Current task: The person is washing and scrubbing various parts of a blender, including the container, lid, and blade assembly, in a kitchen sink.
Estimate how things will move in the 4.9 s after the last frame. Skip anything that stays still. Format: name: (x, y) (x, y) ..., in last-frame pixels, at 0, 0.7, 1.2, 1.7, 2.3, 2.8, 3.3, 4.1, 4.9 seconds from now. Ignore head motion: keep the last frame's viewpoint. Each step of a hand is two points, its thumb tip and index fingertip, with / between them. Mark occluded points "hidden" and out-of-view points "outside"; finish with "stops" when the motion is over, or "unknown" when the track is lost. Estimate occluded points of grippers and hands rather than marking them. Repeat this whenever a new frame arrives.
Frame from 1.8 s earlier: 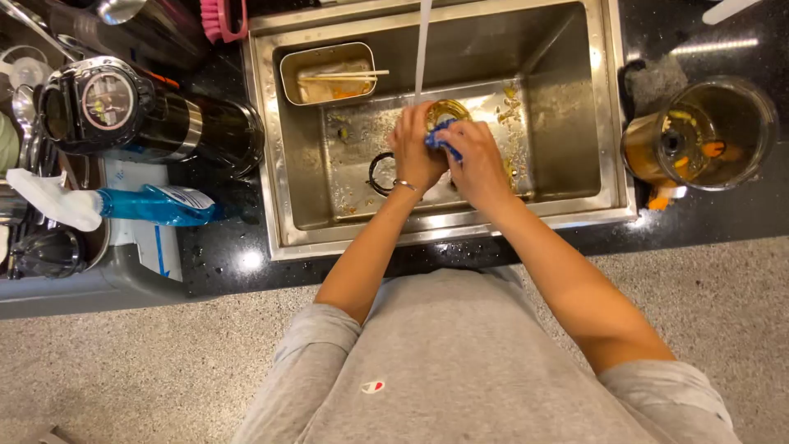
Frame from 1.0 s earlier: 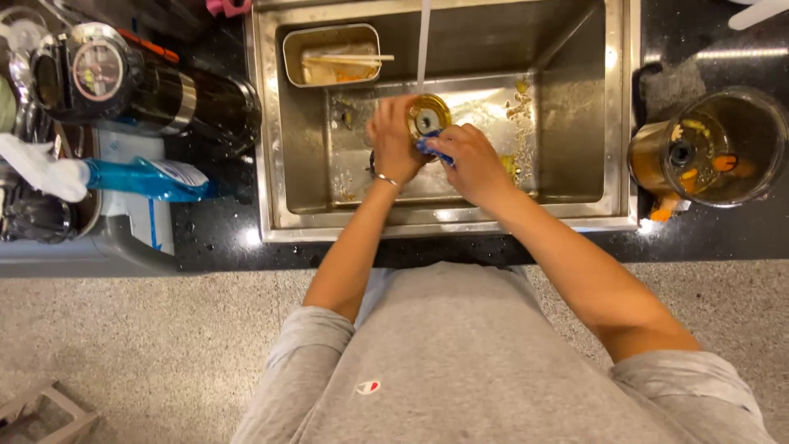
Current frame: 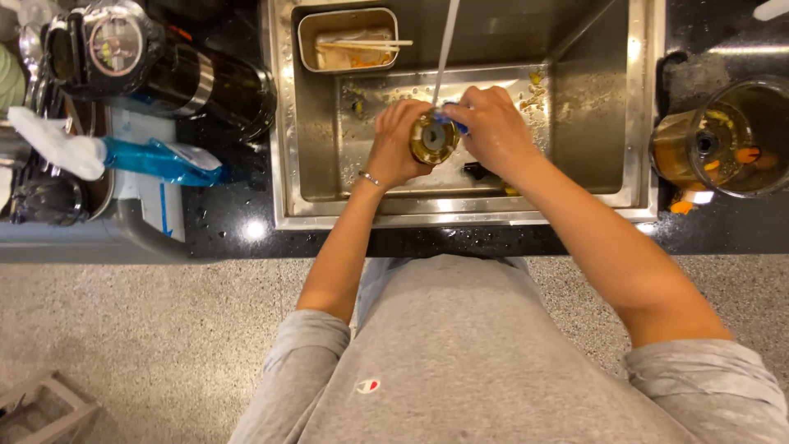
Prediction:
yellow and steel juicer strainer basket: (433, 137) (437, 133) (435, 119) (440, 87) (454, 82) (448, 90) (444, 92) (418, 93) (441, 89)
small blue cleaning brush: (450, 120) (464, 131) (465, 120) (517, 124) (516, 146) stops
left hand: (435, 163)/(431, 107) (450, 150)/(439, 105) (449, 136)/(426, 89) (452, 114)/(425, 62) (471, 111)/(442, 58) (463, 114)/(426, 71) (452, 112)/(425, 73) (434, 105)/(404, 72) (408, 81)/(452, 83)
right hand: (464, 131)/(446, 114) (475, 141)/(461, 124) (468, 126)/(458, 109) (515, 115)/(515, 110) (513, 144)/(513, 136) (516, 144)/(515, 137) (515, 145)/(514, 137) (511, 146)/(509, 139) (517, 144)/(517, 137)

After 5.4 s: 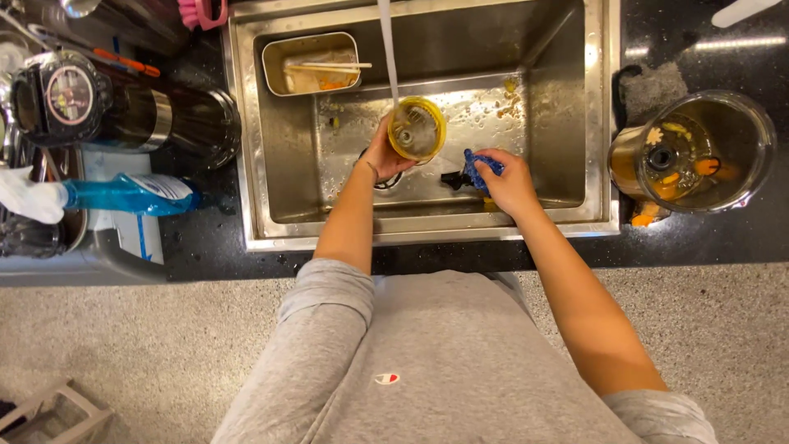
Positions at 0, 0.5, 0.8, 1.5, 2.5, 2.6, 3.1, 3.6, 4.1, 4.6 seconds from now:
yellow and steel juicer strainer basket: (415, 130) (389, 128) (420, 113) (400, 119) (400, 126) (398, 128) (414, 130) (421, 138) (416, 142) (414, 146)
small blue cleaning brush: (480, 168) (477, 169) (480, 170) (480, 169) (480, 171) (488, 170) (473, 136) (457, 120) (431, 129) (440, 128)
left hand: (385, 115)/(416, 130) (356, 112)/(384, 122) (412, 105)/(404, 94) (382, 108)/(384, 91) (363, 94)/(393, 80) (361, 101)/(386, 81) (399, 108)/(400, 93) (401, 110)/(410, 95) (399, 114)/(403, 101) (398, 122)/(400, 110)
right hand: (478, 164)/(476, 157) (474, 168)/(473, 159) (477, 168)/(476, 160) (478, 165)/(477, 157) (476, 169)/(480, 161) (480, 169)/(490, 166) (473, 119)/(477, 117) (439, 113)/(448, 105) (426, 133)/(423, 113) (427, 121)/(426, 114)

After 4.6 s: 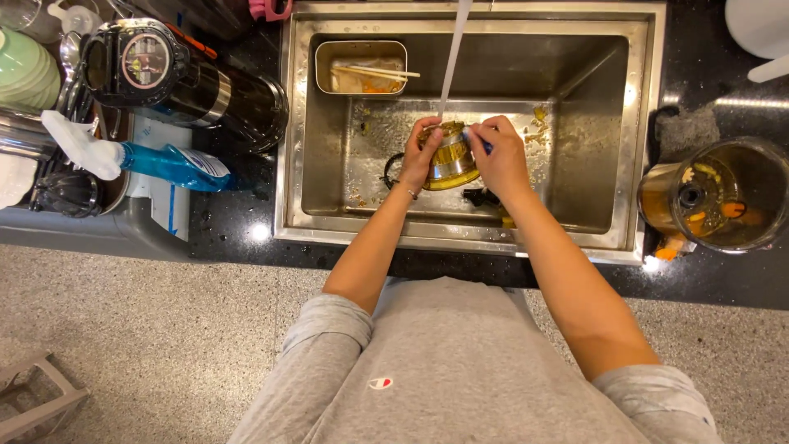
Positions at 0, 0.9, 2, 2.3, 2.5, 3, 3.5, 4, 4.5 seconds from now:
yellow and steel juicer strainer basket: (449, 158) (445, 150) (452, 116) (441, 122) (440, 123) (442, 115) (423, 113) (465, 106) (478, 108)
small blue cleaning brush: (482, 143) (480, 138) (494, 176) (492, 177) (492, 175) (491, 175) (489, 177) (516, 150) (500, 146)
left hand: (438, 132)/(440, 122) (430, 124)/(432, 112) (469, 115)/(433, 65) (428, 99)/(422, 95) (425, 104)/(425, 115) (410, 114)/(443, 134) (400, 119)/(439, 126) (446, 118)/(466, 119) (475, 128)/(476, 117)
right hand: (470, 135)/(470, 128) (469, 134)/(470, 131) (488, 174)/(489, 172) (486, 175)/(486, 174) (485, 172)/(486, 172) (485, 173)/(486, 171) (482, 175)/(485, 174) (508, 145)/(513, 141) (495, 145)/(496, 135)

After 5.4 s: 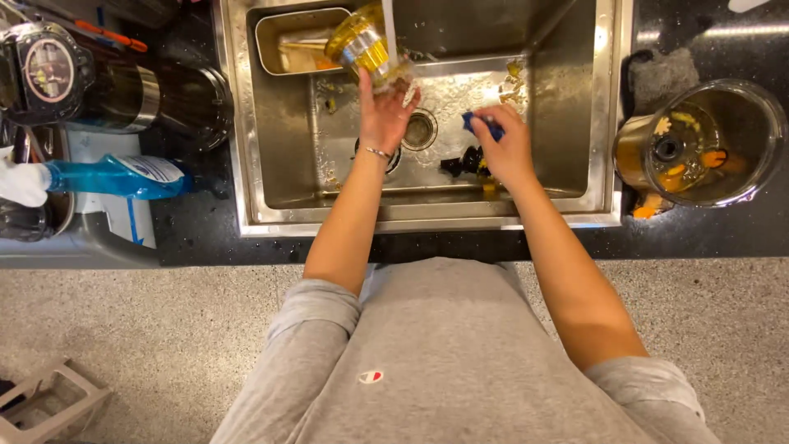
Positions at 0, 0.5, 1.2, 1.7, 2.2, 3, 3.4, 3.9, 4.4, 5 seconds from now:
yellow and steel juicer strainer basket: (366, 52) (376, 53) (428, 111) (426, 113) (424, 111) (375, 64) (426, 66) (414, 113) (392, 118) (414, 118)
small blue cleaning brush: (483, 126) (480, 148) (464, 116) (456, 116) (447, 115) (500, 141) (498, 147) stops
left hand: (359, 73)/(394, 62) (359, 81)/(391, 68) (400, 106)/(453, 109) (404, 107)/(456, 105) (402, 104)/(450, 102) (357, 65)/(399, 60) (393, 58)/(440, 57) (387, 99)/(432, 110) (365, 108)/(408, 114) (403, 100)/(427, 121)
right hand: (475, 121)/(478, 117) (472, 148)/(474, 141) (455, 120)/(459, 109) (443, 116)/(445, 107) (437, 116)/(441, 110) (494, 139)/(498, 134) (490, 144)/(493, 139) (488, 144)/(491, 139) stops

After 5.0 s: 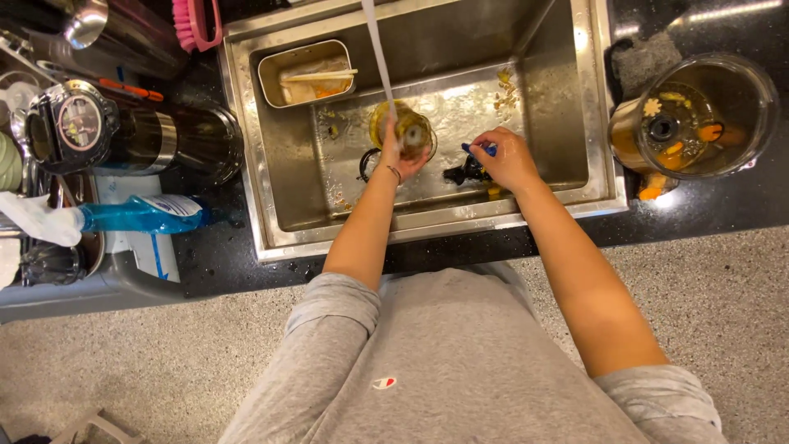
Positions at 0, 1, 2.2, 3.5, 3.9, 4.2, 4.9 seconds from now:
yellow and steel juicer strainer basket: (402, 130) (392, 130) (417, 85) (361, 144) (332, 121) (306, 154) outside
small blue cleaning brush: (481, 149) (484, 145) (485, 145) (444, 181) (432, 182) (416, 186) (272, 217)
left hand: (389, 114)/(416, 131) (401, 166)/(379, 108) (438, 113)/(403, 71) (351, 134)/(376, 139) (351, 142)/(307, 136) (311, 178)/(282, 164) (19, 286)/outside
right hand: (472, 148)/(475, 145) (475, 147)/(478, 144) (476, 146)/(478, 141) (437, 189)/(437, 183) (424, 186)/(424, 179) (407, 186)/(407, 181) (270, 221)/(267, 208)

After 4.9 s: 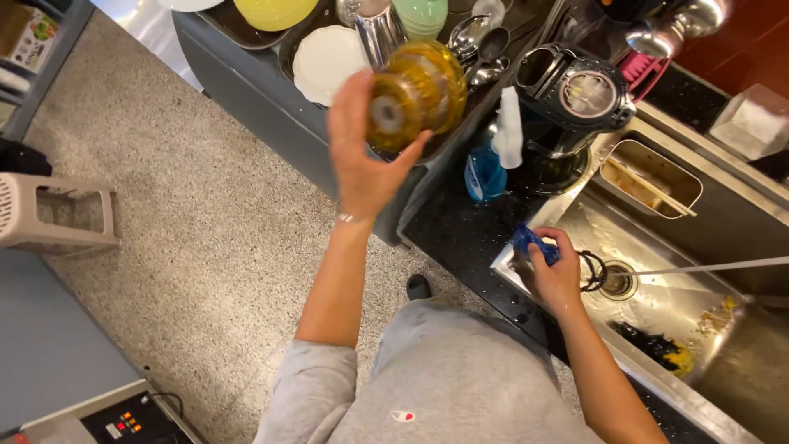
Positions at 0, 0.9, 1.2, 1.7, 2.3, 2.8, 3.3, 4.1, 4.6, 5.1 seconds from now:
yellow and steel juicer strainer basket: (413, 99) (565, 99) stops
small blue cleaning brush: (535, 244) (573, 263) (689, 343) (752, 412) (776, 396) (744, 380) (753, 389) (764, 391) stops
black juicer auger: (650, 345) (650, 345) (650, 345) (650, 345) (648, 336) (645, 267) (636, 273) (677, 265) (644, 247) (645, 261)
left hand: (426, 130)/(365, 69) (480, 237)/(477, 226) (608, 323)/(598, 312) (598, 338)/(589, 315) (596, 328)/(585, 319) (607, 248)/(577, 239) (586, 264)/(574, 249) (595, 255)/(611, 229) (591, 229)/(575, 242) (591, 235)/(565, 245)
right hand: (531, 246)/(537, 233) (563, 261)/(577, 255) (679, 336)/(698, 338) (747, 405)/(760, 408) (772, 393)/(782, 390) (743, 375)/(750, 375) (750, 384)/(760, 384) (761, 384)/(772, 383) stops

